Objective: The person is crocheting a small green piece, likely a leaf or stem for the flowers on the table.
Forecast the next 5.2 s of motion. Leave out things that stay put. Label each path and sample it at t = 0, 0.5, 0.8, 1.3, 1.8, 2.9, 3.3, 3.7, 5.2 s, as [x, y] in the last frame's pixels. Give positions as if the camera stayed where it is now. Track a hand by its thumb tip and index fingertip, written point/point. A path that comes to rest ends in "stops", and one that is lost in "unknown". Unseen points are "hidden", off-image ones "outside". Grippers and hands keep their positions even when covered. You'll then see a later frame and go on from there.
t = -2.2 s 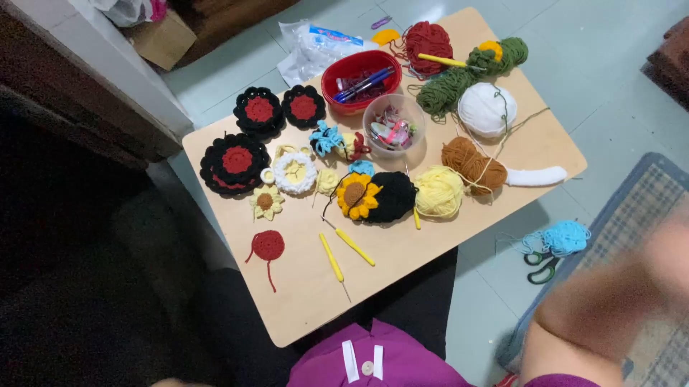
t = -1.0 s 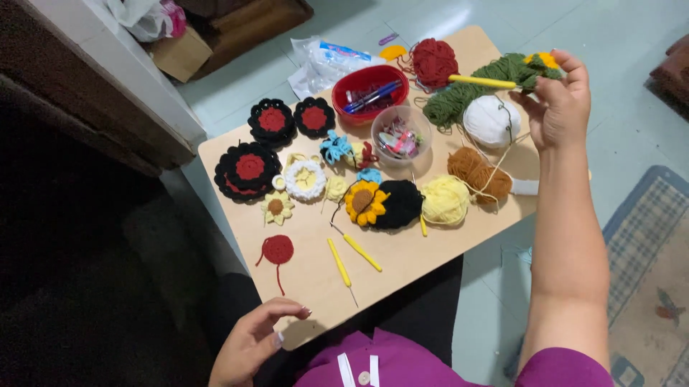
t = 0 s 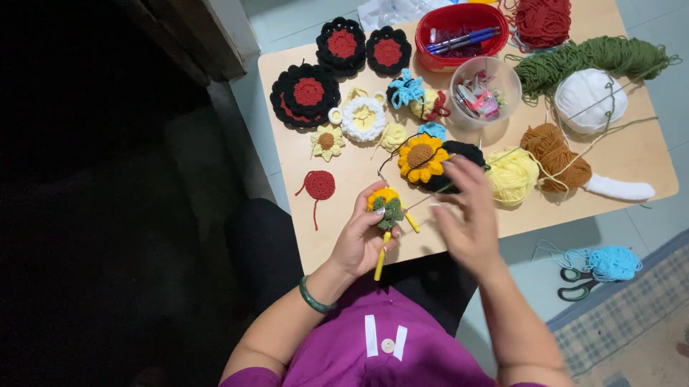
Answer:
yellow and green crocheted flower: [385, 207] [380, 205] [381, 215] [382, 226] [388, 227] [434, 257] [453, 222] [442, 224] [431, 228]
yellow crochet hook: [382, 256] [406, 226] [409, 228] [412, 230] [413, 230] [471, 251] [483, 235] [469, 232] [462, 236]
left hand: [383, 214]/[384, 183] [390, 226]/[362, 192] [388, 232]/[359, 201] [389, 238]/[383, 207] [388, 228]/[394, 206] [442, 228]/[443, 225] [445, 218]/[465, 197] [448, 224]/[466, 199] [429, 228]/[452, 213]
right hand: [433, 210]/[442, 171] [403, 232]/[403, 209] [413, 228]/[407, 226] [408, 239]/[407, 237] [409, 239]/[405, 239] [468, 258]/[457, 259] [468, 235]/[463, 230] [456, 234]/[450, 229] [461, 245]/[452, 230]

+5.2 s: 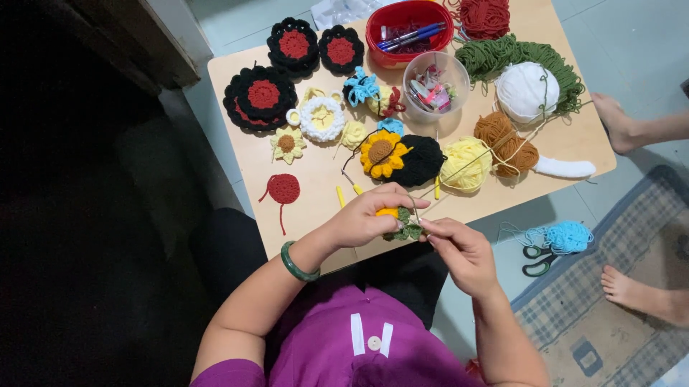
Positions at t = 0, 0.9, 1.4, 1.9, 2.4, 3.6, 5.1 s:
yellow and green crocheted flower: [401, 224] [391, 222] [390, 220] [392, 216] [394, 222] [383, 209] [406, 214]
yellow crochet hook: [430, 229] [420, 234] [419, 233] [423, 230] [435, 240] [428, 230] [435, 213]
left hand: [399, 224]/[420, 208] [391, 233]/[403, 223] [390, 223]/[404, 220] [397, 224]/[405, 212] [398, 224]/[403, 220] [394, 217]/[395, 210] [394, 202]/[406, 177]
right hand: [431, 238]/[421, 224] [450, 246]/[417, 236] [445, 246]/[416, 235] [447, 248]/[420, 232] [458, 249]/[417, 231] [443, 249]/[411, 220] [446, 226]/[429, 204]

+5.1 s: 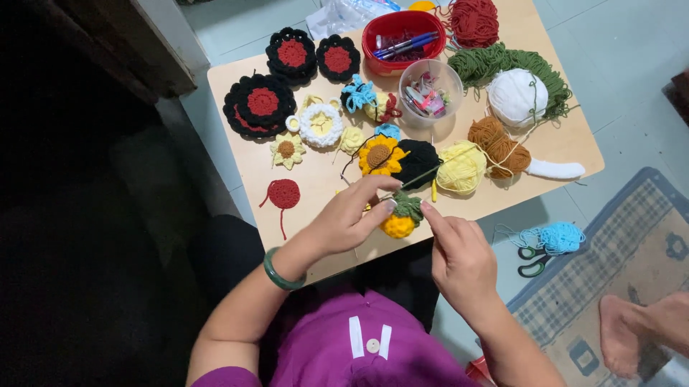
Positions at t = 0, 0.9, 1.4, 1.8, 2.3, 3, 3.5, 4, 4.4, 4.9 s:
yellow and green crocheted flower: [402, 216] [419, 215] [420, 218] [419, 215] [417, 219] [403, 216] [398, 225] [400, 234] [393, 239] [405, 230]
yellow crochet hook: [430, 215] [440, 220] [442, 230] [441, 228] [439, 227] [442, 235] [435, 246] [435, 238] [435, 244] [429, 241]
left hand: [389, 204]/[401, 180] [434, 227]/[445, 192] [432, 229]/[430, 193] [432, 226]/[419, 178] [432, 228]/[417, 175] [408, 229]/[419, 188] [407, 235]/[411, 227] [410, 237]/[409, 231] [406, 231]/[413, 230] [421, 246]/[429, 203]
right hand: [440, 227]/[423, 206] [451, 240]/[439, 215] [446, 236]/[440, 202] [442, 234]/[443, 205] [440, 232]/[441, 206] [445, 245]/[423, 220] [438, 252]/[420, 239] [419, 238]/[420, 233] [423, 245]/[418, 249] [424, 242]/[418, 246]

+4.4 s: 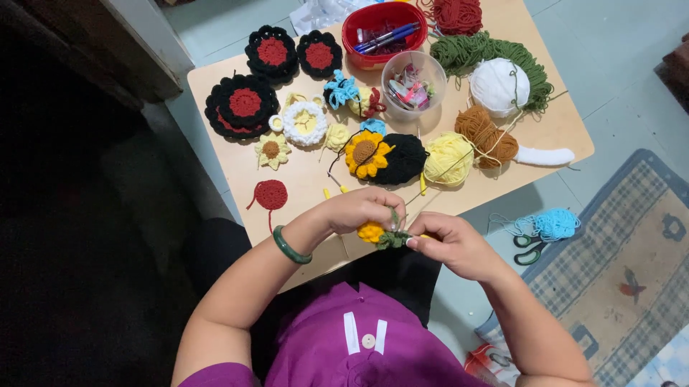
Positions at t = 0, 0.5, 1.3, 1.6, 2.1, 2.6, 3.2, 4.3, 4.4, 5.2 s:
yellow and green crocheted flower: [382, 234] [393, 225] [388, 220] [387, 223] [384, 229] [379, 231] [391, 221] [406, 219] [405, 221] [396, 230]
left hand: [394, 226]/[401, 224] [409, 241]/[416, 197] [400, 231]/[415, 183] [399, 239]/[416, 181] [394, 247]/[419, 184] [386, 244]/[420, 199] [402, 240]/[424, 203] [419, 241]/[405, 155] [418, 247]/[407, 157] [404, 241]/[415, 163]
right hand: [412, 239]/[408, 243] [415, 236]/[409, 240] [414, 238]/[410, 231] [417, 239]/[410, 233] [419, 239]/[412, 232] [421, 239]/[414, 233] [419, 243]/[407, 225] [431, 237]/[439, 222] [432, 237]/[438, 227] [431, 243]/[425, 236]

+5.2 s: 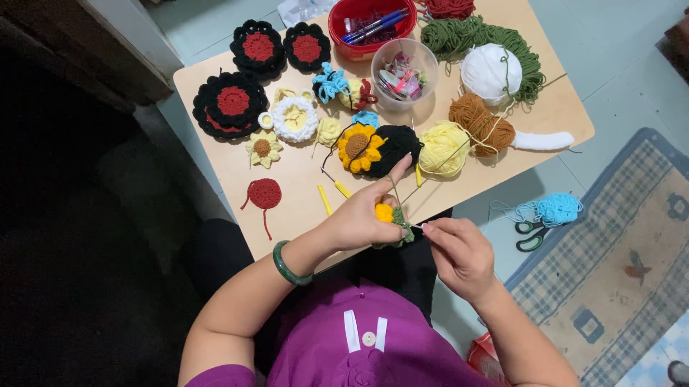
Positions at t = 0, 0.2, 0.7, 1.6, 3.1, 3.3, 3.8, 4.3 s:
yellow and green crocheted flower: [393, 224] [389, 225] [393, 229] [388, 234] [399, 218] [397, 212] [402, 221] [409, 216]
yellow crochet hook: [424, 229] [422, 231] [423, 239] [423, 243] [425, 223] [429, 227] [434, 227] [438, 229]
left hand: [401, 235]/[410, 154] [391, 237]/[409, 168] [397, 241]/[425, 176] [386, 248]/[429, 204] [394, 214]/[411, 196] [405, 226]/[414, 198] [397, 225]/[401, 209] [405, 230]/[399, 225]
right hand: [429, 235]/[423, 228] [430, 237]/[422, 232] [429, 242]/[423, 237] [432, 241]/[421, 241] [420, 227]/[417, 203] [413, 228]/[417, 203] [423, 224]/[421, 209] [421, 237]/[424, 215]

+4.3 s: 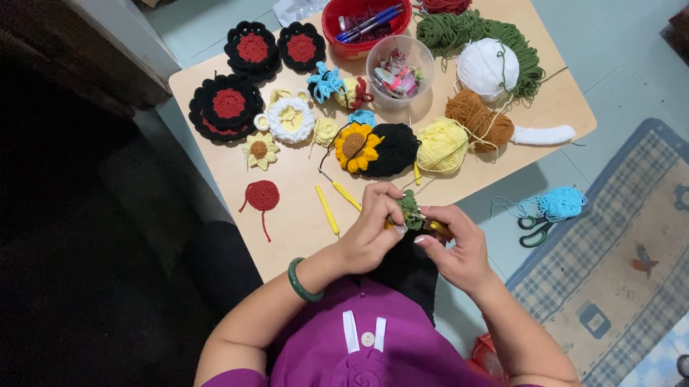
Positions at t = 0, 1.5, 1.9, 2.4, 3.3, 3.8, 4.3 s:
yellow and green crocheted flower: [406, 213] [422, 206] [414, 215] [396, 206] [401, 221] [398, 229] [397, 232]
yellow crochet hook: [436, 226] [455, 214] [441, 224] [423, 217] [428, 215] [430, 225] [428, 236]
left hand: [402, 227]/[396, 222] [387, 265]/[400, 251] [397, 219]/[404, 188] [403, 226]/[399, 156] [401, 224]/[407, 188] [392, 236]/[399, 205] [395, 245]/[407, 224]
right hand: [419, 234]/[422, 212] [448, 209]/[445, 203] [432, 220]/[431, 213] [422, 217]/[416, 203] [431, 218]/[423, 207] [437, 229]/[426, 225] [442, 239]/[423, 236]

